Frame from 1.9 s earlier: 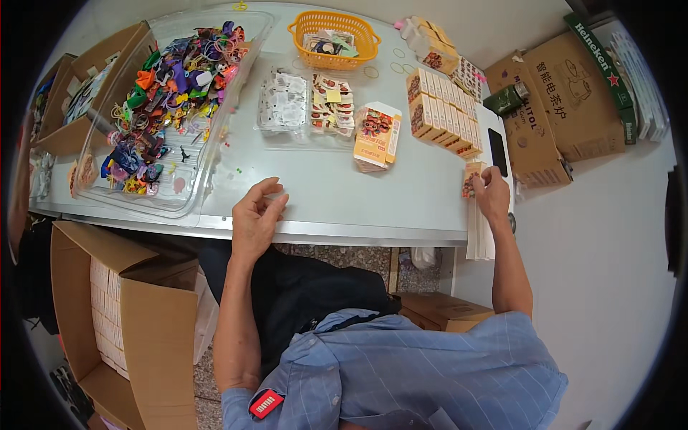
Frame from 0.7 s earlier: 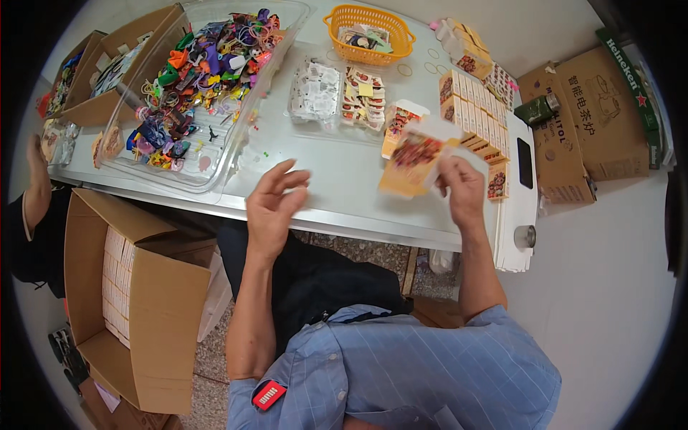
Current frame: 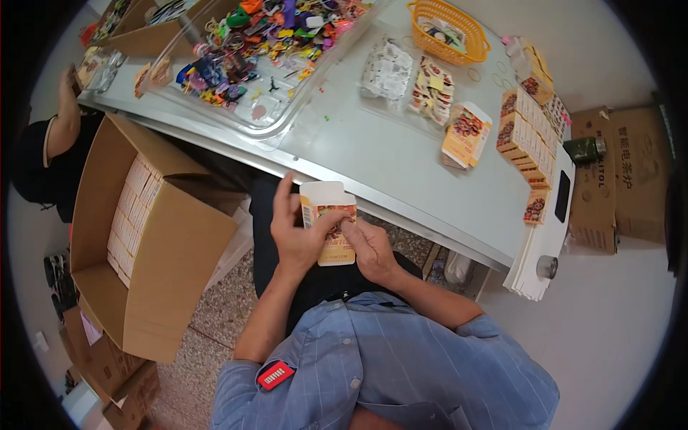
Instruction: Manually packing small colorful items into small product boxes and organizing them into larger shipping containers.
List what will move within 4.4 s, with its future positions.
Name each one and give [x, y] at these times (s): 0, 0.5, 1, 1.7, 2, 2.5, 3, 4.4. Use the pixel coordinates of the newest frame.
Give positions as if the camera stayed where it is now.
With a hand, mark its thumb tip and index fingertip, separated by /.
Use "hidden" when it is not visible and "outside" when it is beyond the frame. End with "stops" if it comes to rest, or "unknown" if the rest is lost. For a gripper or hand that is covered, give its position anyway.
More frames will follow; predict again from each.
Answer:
orange printed product box: [331, 224] [313, 273] [321, 281] [320, 284] [320, 284] [328, 265] [309, 263] [311, 236]
left hand: [339, 213]/[296, 175] [299, 271]/[291, 252] [304, 276]/[301, 259] [304, 279]/[309, 272] [310, 289]/[310, 277] [311, 290]/[302, 267] [300, 272]/[286, 244] [300, 243]/[288, 220]
right hand: [347, 227]/[332, 224] [324, 260]/[319, 246] [331, 268]/[322, 257] [327, 269]/[320, 265] [329, 280]/[321, 271] [348, 267]/[333, 258] [336, 263]/[324, 244] [456, 36]/[462, 24]

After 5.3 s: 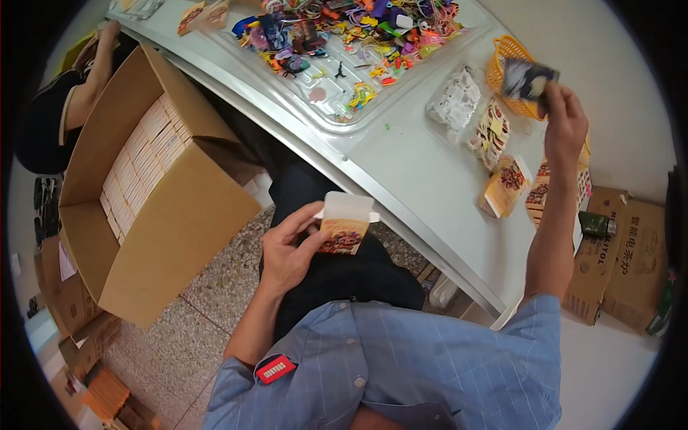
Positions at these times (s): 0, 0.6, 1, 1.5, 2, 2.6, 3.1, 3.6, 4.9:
orange printed product box: [343, 230] [356, 238] [342, 231] [352, 227] [362, 223] [368, 216] [358, 217] [357, 219] [394, 173]
dark picture card packet: [528, 82] [368, 216] [346, 217] [356, 213] [367, 208] [372, 202] [361, 202] [361, 204] hidden
left hand: [326, 233]/[321, 204] [340, 239]/[340, 208] [326, 234]/[322, 202] unknown
right hand: [548, 91]/[541, 90] [392, 211]/[393, 198] [507, 127]/[511, 115] [502, 131]/[503, 129] [499, 140]/[498, 139] [455, 141]/[456, 129] [474, 98]/[481, 97] [474, 90]/[480, 93] [413, 167]/[411, 158]

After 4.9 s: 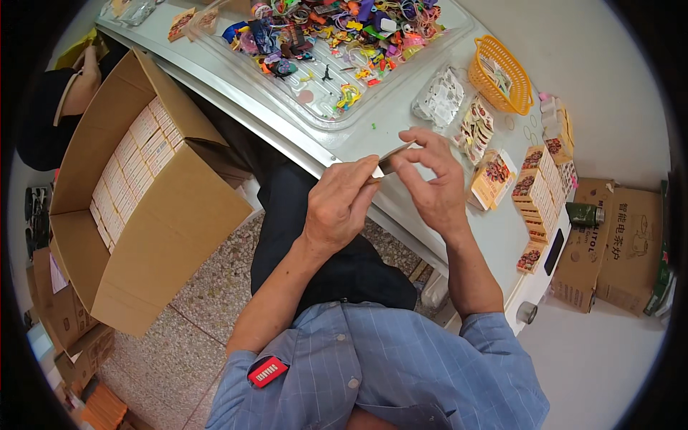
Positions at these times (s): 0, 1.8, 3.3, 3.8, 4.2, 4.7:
orange printed product box: [383, 169] [398, 150] stops
small dark toy: hidden hidden [380, 33] [403, 137] hidden hidden
left hand: [373, 188]/[375, 160] [381, 164]/[377, 128] [384, 167]/[382, 131] stops
right hand: [401, 162]/[399, 154] [442, 134]/[440, 128] [381, 23]/[376, 26] [418, 142]/[411, 127] [376, 55]/[370, 44] [353, 52]/[355, 45]

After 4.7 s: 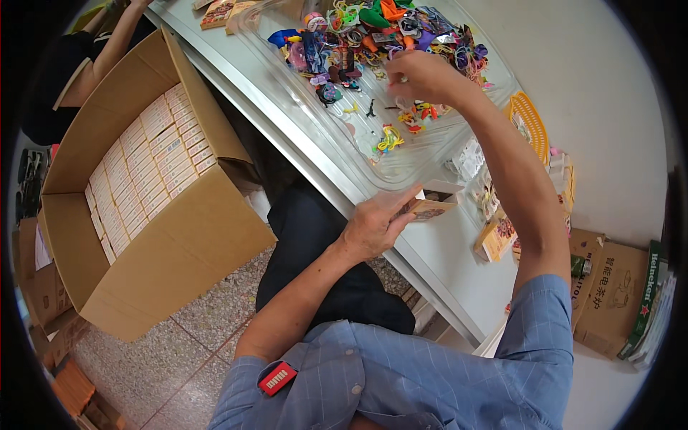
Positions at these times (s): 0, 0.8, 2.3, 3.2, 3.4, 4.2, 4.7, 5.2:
orange printed product box: [430, 204] [421, 201] [414, 212] [412, 219] [410, 221] [409, 224] [407, 221] [428, 255]
left hand: [410, 219]/[418, 184] [405, 215]/[414, 181] [415, 206]/[423, 192] [418, 213]/[422, 203] [421, 212]/[423, 204] [418, 213]/[425, 208] [416, 216]/[423, 203] [428, 243]/[432, 228]
right hand: [398, 89]/[401, 81] [452, 199]/[452, 189] [435, 220]/[438, 206] [433, 224]/[438, 212] [437, 225]/[437, 215] [431, 232]/[438, 221] [421, 235]/[433, 214] [438, 279]/[462, 256]

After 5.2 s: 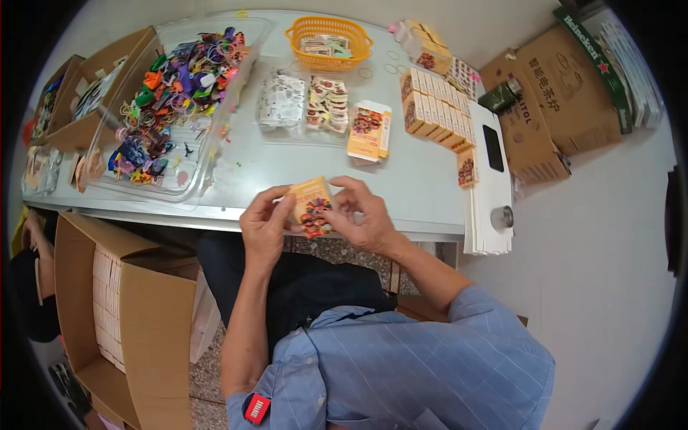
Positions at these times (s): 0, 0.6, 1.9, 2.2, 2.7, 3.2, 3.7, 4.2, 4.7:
orange printed product box: [312, 206] [466, 167] stops
orange printed product box: [369, 130] [369, 130] [299, 294] [286, 291] [280, 311] [286, 316] [289, 320] [292, 326] [276, 321]
left hand: [289, 200]/[286, 185] [278, 189]/[273, 178] [315, 307]/[299, 251] [281, 288]/[247, 272] [270, 310]/[255, 295] [267, 309]/[260, 300] [267, 312]/[265, 306] [275, 321]/[272, 313] [251, 310]/[247, 294]
right hand: [328, 218]/[332, 183] [426, 152]/[439, 149] [317, 293]/[307, 287] [295, 288]/[290, 292] [279, 299]/[269, 291] [281, 301]/[273, 294] [280, 307]/[275, 304] [288, 315]/[280, 311] [297, 326]/[286, 325]

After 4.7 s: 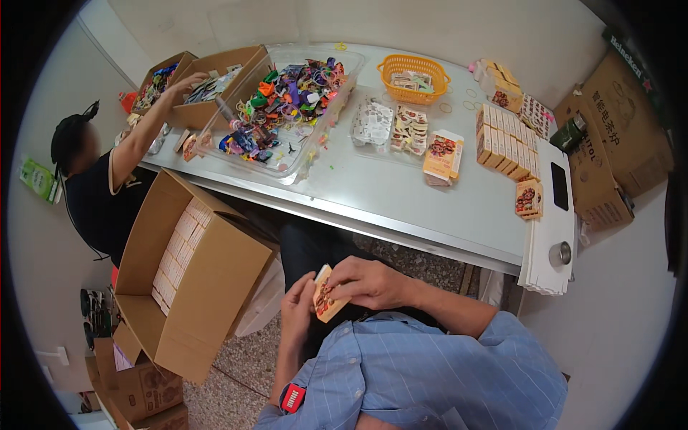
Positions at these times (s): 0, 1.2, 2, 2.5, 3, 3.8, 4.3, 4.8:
orange printed product box: [328, 293] [379, 192] [362, 210] [358, 237] [347, 211] [363, 180] stops
brown card packet: hidden [406, 82] [399, 134] [364, 201] [346, 198] hidden hidden hidden
small yellow packet: hidden hidden hidden hidden hidden [415, 116] [382, 135] hidden
left hand: [310, 285]/[311, 274] [376, 207]/[360, 179] [352, 221]/[343, 191] [348, 246]/[340, 213] [340, 224]/[326, 196] [357, 192]/[344, 164] stops
right hand: [344, 301]/[334, 295] [410, 90]/[404, 73] [401, 130]/[401, 120] [368, 207]/[365, 185] [408, 144]/[405, 137] [415, 119]/[421, 122] [386, 135]/[384, 133] [369, 157]/[364, 150]

